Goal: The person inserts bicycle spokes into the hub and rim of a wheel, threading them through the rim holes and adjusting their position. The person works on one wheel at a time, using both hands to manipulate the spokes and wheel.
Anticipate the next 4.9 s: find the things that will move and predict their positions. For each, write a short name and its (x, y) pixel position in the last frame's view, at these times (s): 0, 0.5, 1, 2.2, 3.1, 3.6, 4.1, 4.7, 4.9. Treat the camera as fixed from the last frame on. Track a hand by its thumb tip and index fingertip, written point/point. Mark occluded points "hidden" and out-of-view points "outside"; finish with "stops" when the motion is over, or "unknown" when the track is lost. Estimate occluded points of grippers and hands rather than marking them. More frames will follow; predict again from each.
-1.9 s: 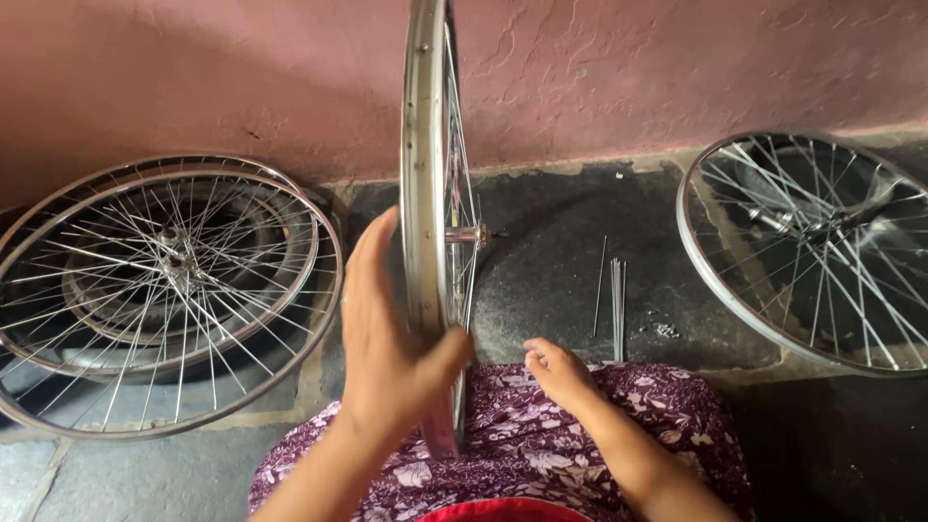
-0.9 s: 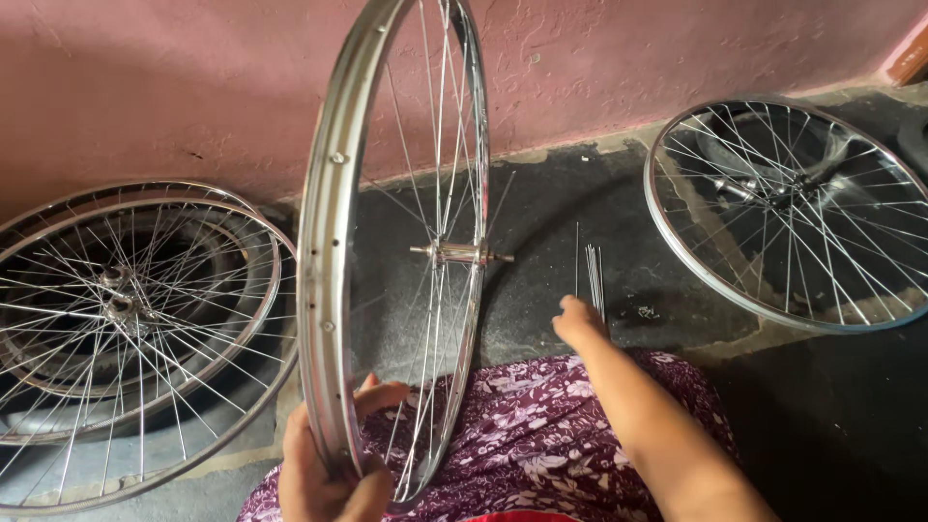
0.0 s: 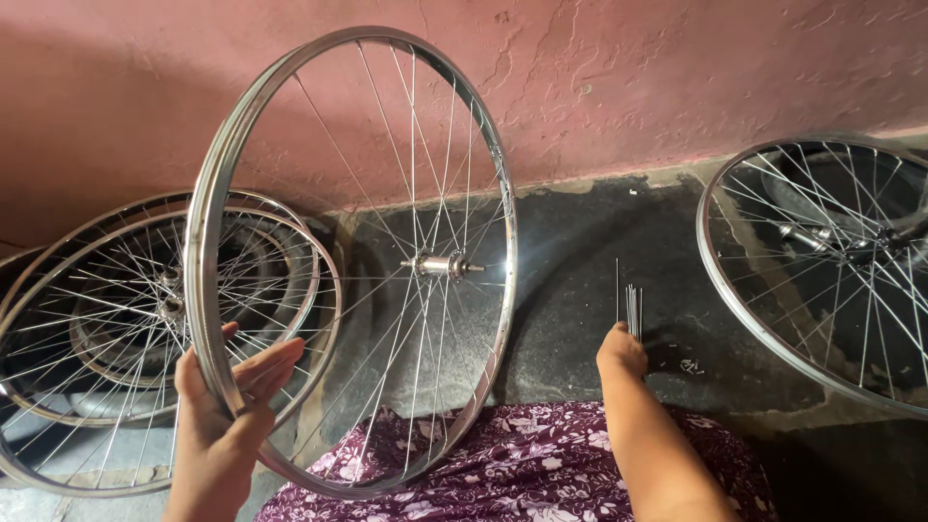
partly laced silver bicycle wheel: (413, 265) (423, 268) (412, 266) (408, 269) (410, 269) (413, 268) (425, 265) (463, 256) (456, 260)
thin metal spoke: (618, 296) (595, 257) (532, 267) (534, 284) (535, 283) (526, 276) (475, 262) (432, 256) (415, 259)
left hand: (266, 412)/(230, 329) (275, 430)/(241, 342) (249, 427)/(213, 341) (249, 430)/(208, 342) (249, 431)/(209, 346) (258, 436)/(220, 344) (296, 431)/(259, 352) (362, 371)/(376, 339) (389, 280)/(402, 274)
right hand: (623, 327)/(626, 330) (592, 315)/(587, 311) (596, 302)/(590, 293) (611, 304)/(605, 298) (615, 303)/(609, 298) (605, 293)/(592, 285) (558, 277)/(544, 269) (498, 266)/(500, 244) (491, 274)/(505, 236)

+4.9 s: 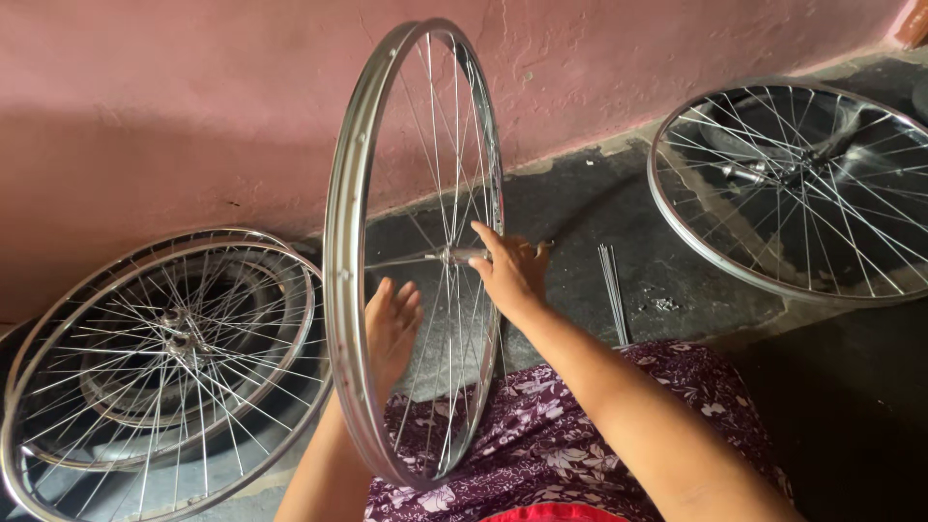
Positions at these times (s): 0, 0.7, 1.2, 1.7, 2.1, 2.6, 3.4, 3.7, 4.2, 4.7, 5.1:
thin metal spoke: (402, 261) (405, 267) (389, 270) (393, 236) (394, 227) hidden hidden hidden hidden hidden hidden
left hand: (380, 285)/(392, 278) (383, 265)/(388, 260) (311, 261)/(314, 261) (375, 199)/(321, 220) (367, 194)/(375, 198) (342, 241)/(356, 218) (384, 415)/(357, 361) (388, 445)/(384, 386) (350, 429)/(345, 404) (342, 354)/(347, 318) (340, 358)/(343, 325)
right hand: (475, 263)/(481, 224) (472, 268)/(492, 227) (469, 273)/(485, 236) (466, 276)/(480, 242) (466, 277)/(480, 241) (463, 272)/(479, 232) (476, 254)/(471, 244) (474, 258)/(467, 248) (494, 285)/(499, 246) (643, 295)/(645, 288) (650, 294)/(653, 286)

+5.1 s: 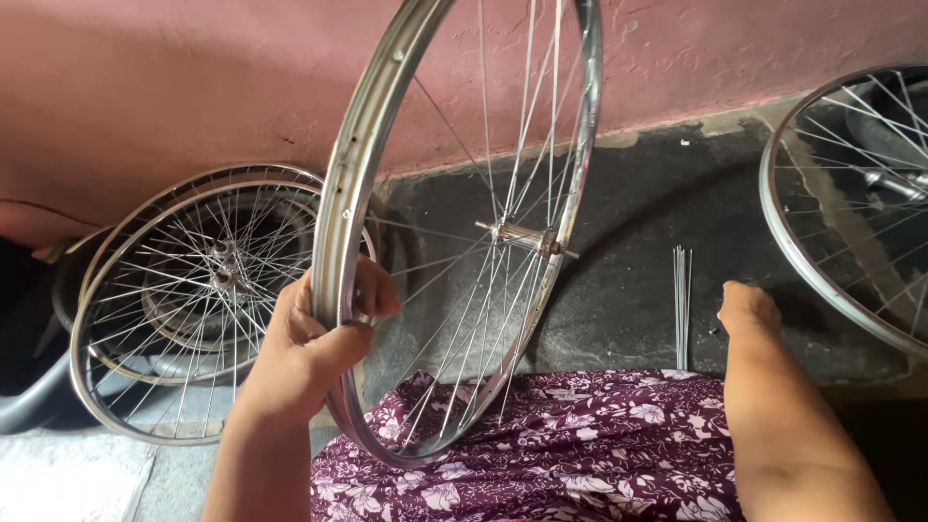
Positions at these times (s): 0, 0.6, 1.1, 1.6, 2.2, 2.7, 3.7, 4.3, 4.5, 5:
partly laced silver bicycle wheel: (493, 232) (494, 233) (496, 243) (447, 255) (443, 259) (449, 262) (448, 265) (442, 268) (438, 269) (427, 269)
left hand: (359, 339)/(366, 304) (375, 355)/(377, 324) (500, 367)/(498, 331) (541, 342)/(535, 315) (529, 328)/(537, 330) (525, 325)/(533, 323) (541, 310)/(551, 304) (538, 313)/(547, 305) (533, 316)/(545, 305) (516, 323)/(540, 324)
right hand: (722, 302)/(728, 293) (689, 266)/(689, 264) (529, 505)/(530, 496) (532, 447)/(527, 439) (545, 465)/(539, 453) (581, 443)/(574, 436) (549, 329)/(550, 321) (546, 332)/(542, 324) (548, 352)/(532, 337) (551, 381)/(531, 350)

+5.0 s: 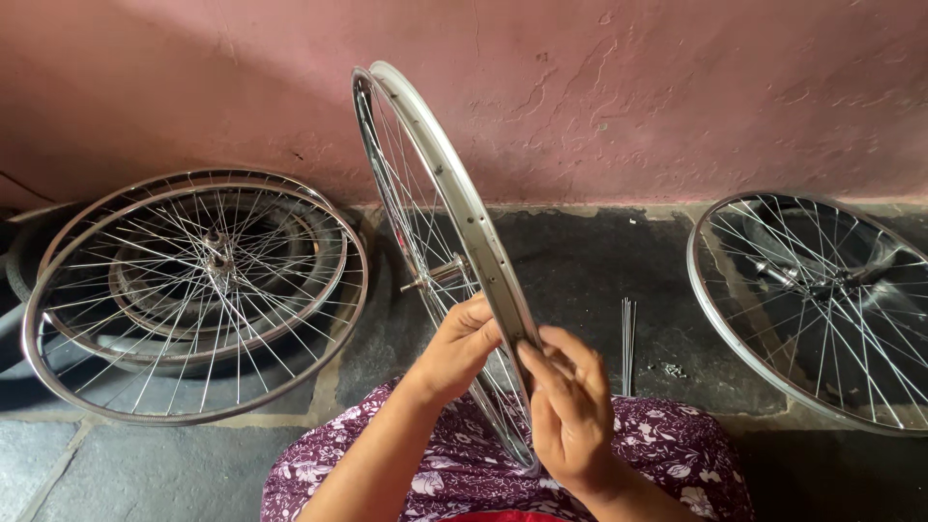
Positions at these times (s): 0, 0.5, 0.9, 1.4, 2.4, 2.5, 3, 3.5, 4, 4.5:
partly laced silver bicycle wheel: (442, 271) (445, 271) (445, 273) (444, 272) (433, 253) (430, 249) (444, 255) (479, 261) (488, 254) (469, 251)
left hand: (511, 326)/(528, 332) (508, 326)/(521, 330) (506, 330)/(518, 332) (503, 329)/(515, 324) (424, 329)/(365, 256) (416, 326)/(364, 251) (427, 364)/(402, 267) (396, 392)/(386, 290) (374, 353)/(357, 250) (323, 335)/(301, 238)
right hand: (536, 377)/(526, 345) (515, 428)/(542, 386) (513, 433)/(546, 390) (509, 434)/(542, 389) (388, 461)/(395, 431) (392, 464)/(395, 425) (432, 459)/(421, 435) (438, 464)/(437, 447) (621, 371)/(626, 364) (622, 372)/(623, 374)

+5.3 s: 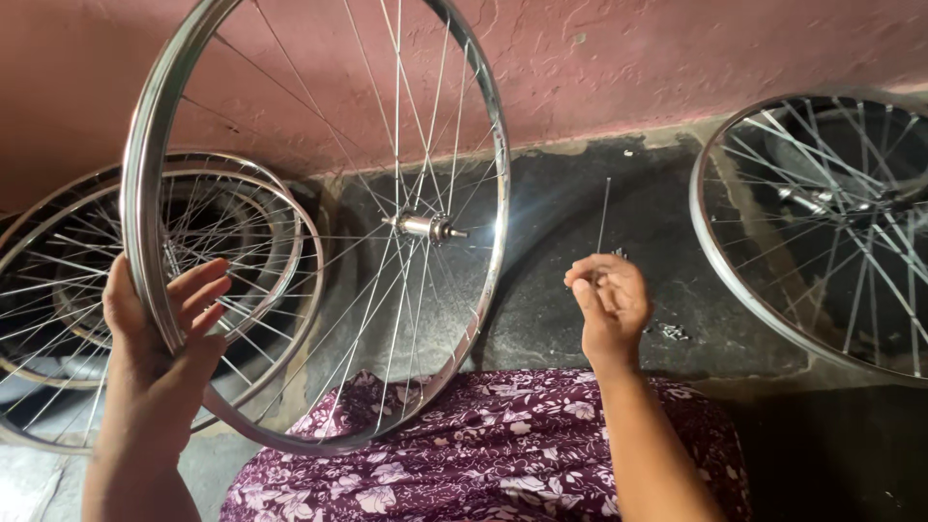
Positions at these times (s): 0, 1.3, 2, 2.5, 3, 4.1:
partly laced silver bicycle wheel: (392, 225) (394, 230) (395, 230) (403, 229) (420, 229) (424, 230)
thin metal spoke: (602, 232) (564, 259) (551, 254) (447, 225) (455, 230) (358, 195)
left hand: (214, 338)/(133, 245) (209, 356)/(129, 257) (214, 354)/(134, 259) (272, 361)/(191, 270) (335, 246)/(351, 246) (283, 146)/(264, 132)
right hand: (588, 280)/(594, 263) (628, 266)/(613, 264) (609, 266)/(591, 260) (508, 232)/(503, 224) (455, 242)/(492, 211) (457, 244)/(471, 224)

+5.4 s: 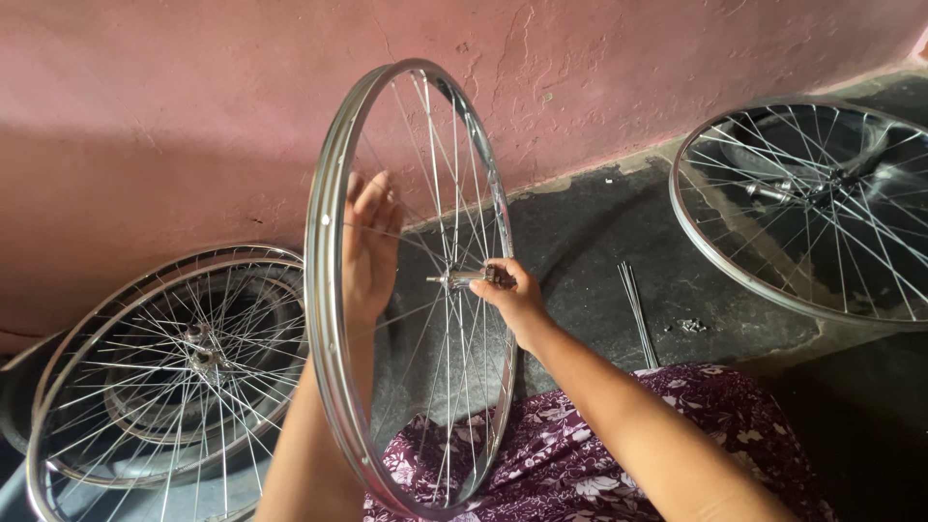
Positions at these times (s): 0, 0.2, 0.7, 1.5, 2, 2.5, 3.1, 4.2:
partly laced silver bicycle wheel: (442, 278) (445, 275) (443, 273) (443, 276) (441, 276) (439, 273) (448, 276) (463, 284)
thin metal spoke: (399, 238) (400, 253) (403, 301) hidden hidden hidden hidden hidden
left hand: (347, 209)/(363, 189) (359, 281)/(377, 274) (393, 385)/(354, 299) (388, 415)/(402, 374) (364, 435)/(361, 411) (375, 444)/(367, 417) (418, 445)/(409, 424) (530, 403)/(554, 359)
right hand: (472, 285)/(482, 266) (476, 280)/(492, 256) (474, 278)/(472, 265) (482, 283)/(470, 274) (632, 291)/(625, 276) (663, 316)/(664, 321) (642, 317)/(635, 306) (561, 477)/(553, 476)

